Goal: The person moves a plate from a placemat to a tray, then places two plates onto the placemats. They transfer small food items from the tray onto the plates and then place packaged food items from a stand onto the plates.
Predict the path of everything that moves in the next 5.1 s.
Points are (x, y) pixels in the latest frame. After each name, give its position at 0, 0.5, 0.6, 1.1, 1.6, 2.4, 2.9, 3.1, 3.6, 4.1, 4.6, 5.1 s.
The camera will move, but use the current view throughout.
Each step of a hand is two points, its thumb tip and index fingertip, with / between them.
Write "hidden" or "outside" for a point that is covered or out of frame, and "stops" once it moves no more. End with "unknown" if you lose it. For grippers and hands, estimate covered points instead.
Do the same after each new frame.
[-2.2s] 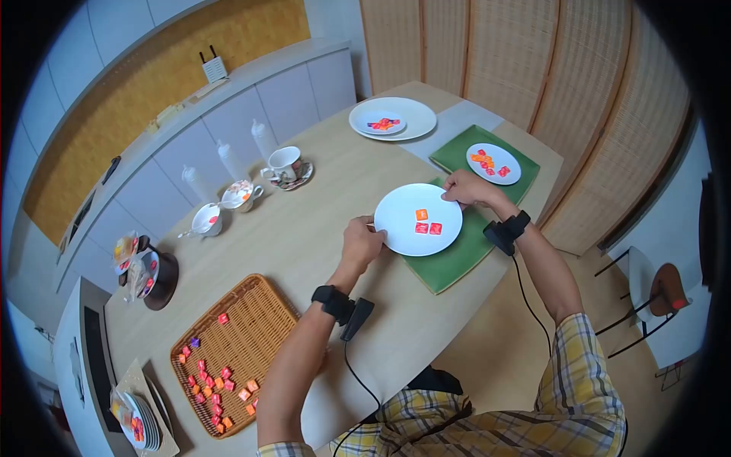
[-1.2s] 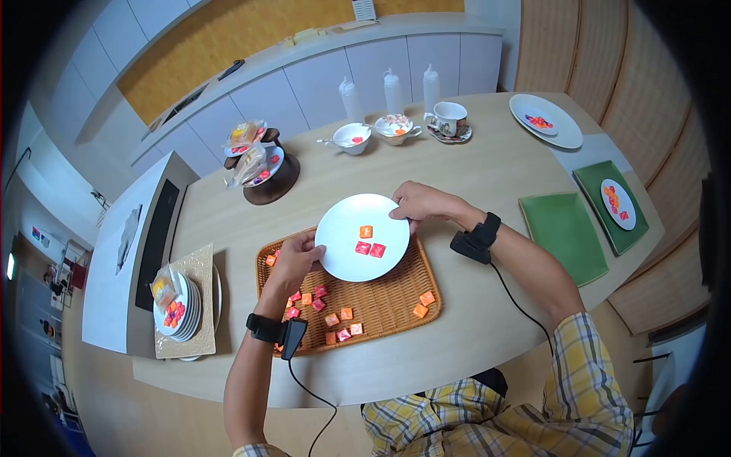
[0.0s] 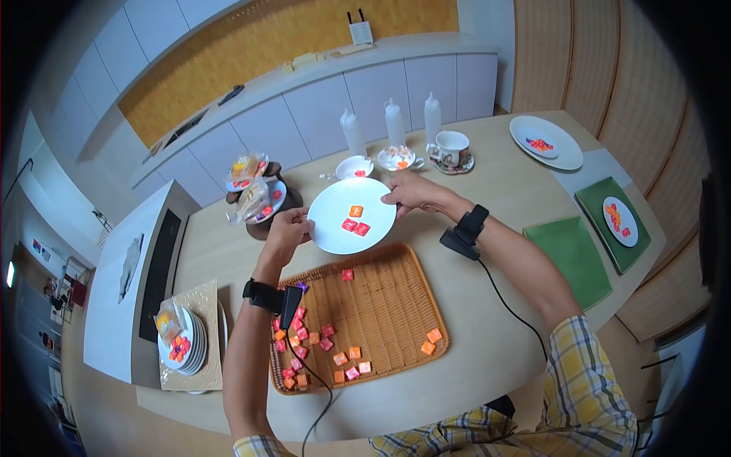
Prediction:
left hand: (312, 221)/(313, 212) (323, 226)/(325, 215) (323, 227)/(325, 217) (322, 228)/(325, 217) (322, 228)/(323, 217) (316, 211)/(311, 200) (454, 208)/(449, 195) (517, 220)/(513, 208) (595, 217)/(589, 209) (601, 216)/(596, 208) (602, 216)/(601, 214) (603, 215)/(602, 214)
right hand: (382, 200)/(385, 203) (382, 203)/(386, 207) (381, 204)/(385, 208) (380, 209)/(387, 211) (382, 208)/(391, 208) (419, 211)/(430, 217) (531, 206)/(529, 206) (571, 212)/(567, 209) (636, 220)/(634, 218) (635, 227)/(636, 228) stops

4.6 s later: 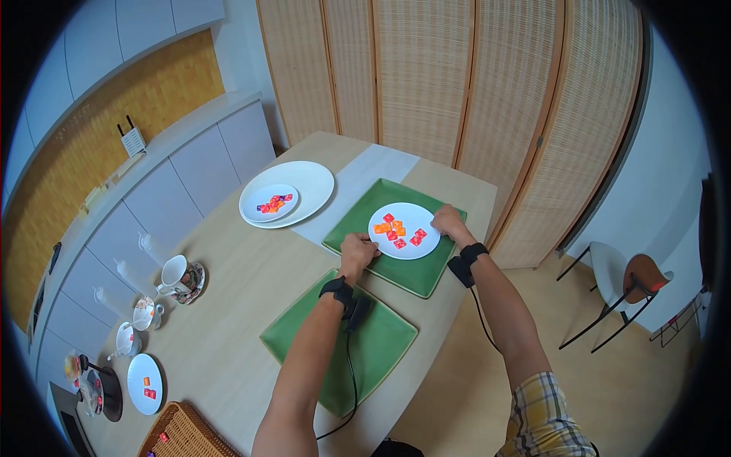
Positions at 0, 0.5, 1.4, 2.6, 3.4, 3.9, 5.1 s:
white plate with orange and pink candies: (404, 231) (403, 231) (187, 328) (184, 350) stops
left hand: (375, 243)/(374, 240) (375, 242)/(374, 240) (162, 356)/(165, 351) (172, 380)/(166, 371) (171, 384)/(164, 373) stops
right hand: (438, 221)/(437, 221) (438, 222)/(438, 222) (217, 299)/(220, 301) (203, 330)/(204, 325) (192, 333)/(192, 327) (192, 363)/(188, 352) (188, 364)/(179, 343)

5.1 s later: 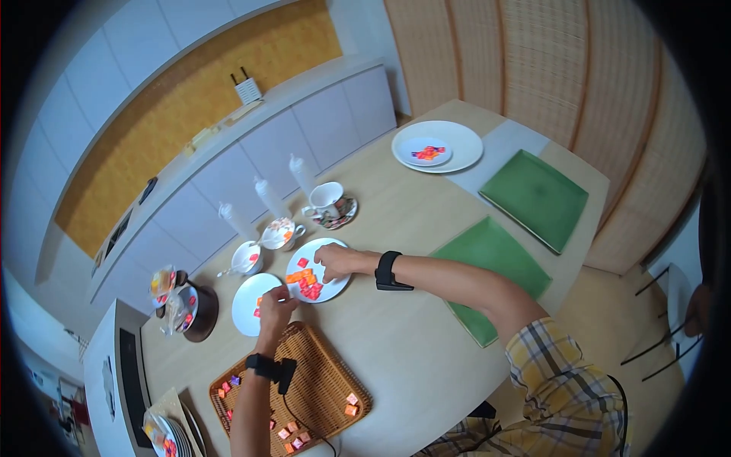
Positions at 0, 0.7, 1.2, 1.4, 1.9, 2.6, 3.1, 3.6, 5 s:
small white plate with purple, pink and orange candies: (426, 151) (426, 151) (426, 151) (426, 151) (425, 150) (415, 154) (390, 208) (389, 229) (386, 230)
left hand: (297, 302)/(287, 290) (380, 188)/(376, 181) (413, 167)/(408, 167) (408, 162)/(403, 164) (409, 161)/(406, 168) (399, 170)/(402, 173) (380, 232)/(380, 234) (377, 252)/(378, 253) (383, 259)/(376, 259)
right hand: (328, 281)/(321, 261) (445, 162)/(445, 157) (456, 163)/(461, 165) (455, 159)/(460, 154) (447, 158)/(447, 158) (442, 156)/(445, 163) (454, 183)/(457, 189) (449, 201)/(450, 205) (404, 234)/(390, 221)

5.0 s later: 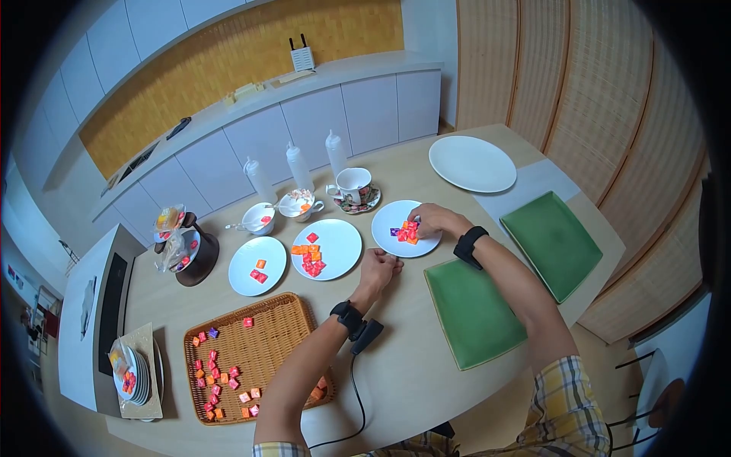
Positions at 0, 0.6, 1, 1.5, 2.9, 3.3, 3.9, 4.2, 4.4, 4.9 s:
round yellow cake in clear wrapper: (118, 360) (118, 360) (118, 360) (118, 360) (122, 359) (122, 360) (116, 355) (122, 344) (137, 336) (213, 279)
left hand: (394, 256)/(387, 254) (394, 259)/(386, 253) (389, 259)/(372, 249) (218, 299)/(223, 283) (110, 358)/(111, 355) (112, 359)/(112, 355) (99, 349)/(100, 345) (101, 336)/(102, 331) (114, 332)/(115, 324) (180, 276)/(182, 267)
right hand: (421, 238)/(411, 222) (401, 244)/(396, 224) (404, 246)/(398, 224) (338, 265)/(330, 245) (222, 363)/(222, 358) (159, 374)/(160, 368) (149, 371)/(149, 362) (150, 351)/(153, 334) (174, 354)/(179, 337) (259, 320)/(265, 307)

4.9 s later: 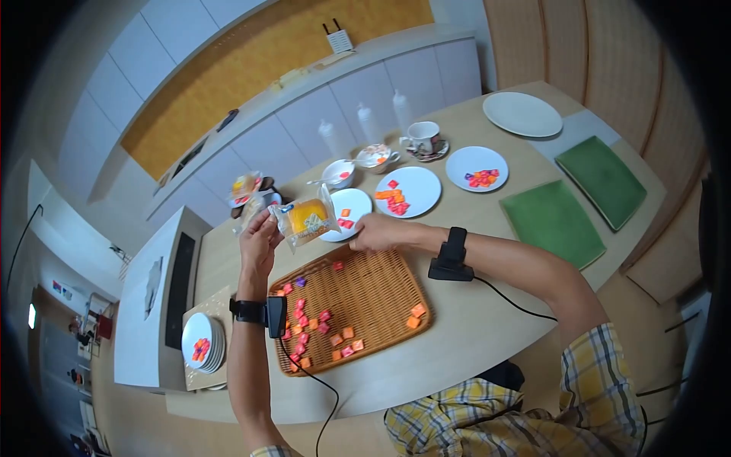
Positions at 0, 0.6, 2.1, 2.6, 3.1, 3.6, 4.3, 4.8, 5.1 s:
round yellow cake in clear wrapper: (306, 217) (358, 183) (334, 199) stops
left hand: (272, 217)/(273, 210) (321, 201)/(321, 195) (340, 275)/(342, 267) (340, 275)/(342, 266) (340, 273)/(342, 265) (340, 269)/(342, 262) (341, 262)/(343, 256) (347, 257)/(350, 253) (343, 255)/(346, 251)
right hand: (357, 247)/(360, 239) (369, 174)/(366, 175) (341, 192)/(350, 185) (341, 195)/(353, 188) (342, 196)/(356, 189) (344, 195)/(357, 187) (370, 172)/(369, 176) (421, 212)/(413, 220) (424, 217)/(416, 225)

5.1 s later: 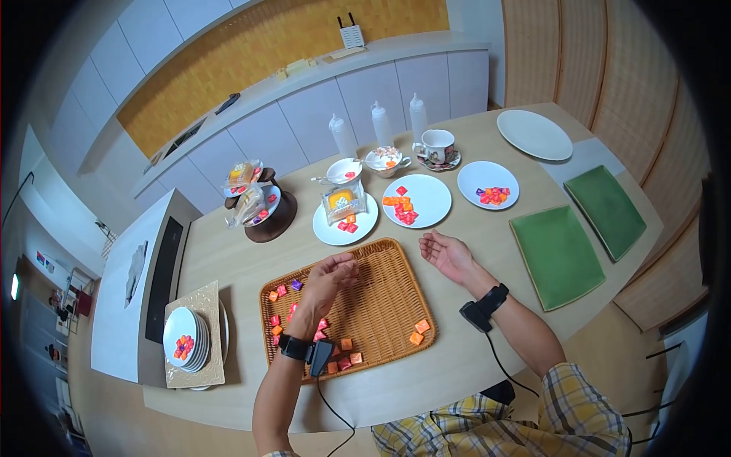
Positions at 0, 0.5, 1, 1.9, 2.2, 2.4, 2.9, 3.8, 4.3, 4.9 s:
pale pastry in clear wrapper: (249, 206) (249, 206) (250, 201) (252, 200) (252, 199) (251, 201) (253, 200) (254, 171) (412, 179) (434, 194)
left hand: (350, 263)/(352, 258) (250, 211)/(251, 206) (246, 211)/(234, 202) (254, 217)/(243, 196) (251, 214)/(243, 199) (249, 214)/(240, 200) (250, 213)/(242, 199) (252, 187)/(245, 173) (398, 185)/(399, 166) (419, 194)/(422, 176)
right hand: (436, 230)/(427, 237) (444, 227)/(434, 234) (441, 227)/(433, 233) (441, 229)/(432, 233) (441, 230)/(432, 233) (439, 232)/(431, 234) (439, 233)/(431, 233) (440, 232)/(434, 234) (449, 164)/(427, 182) (444, 181)/(435, 186)

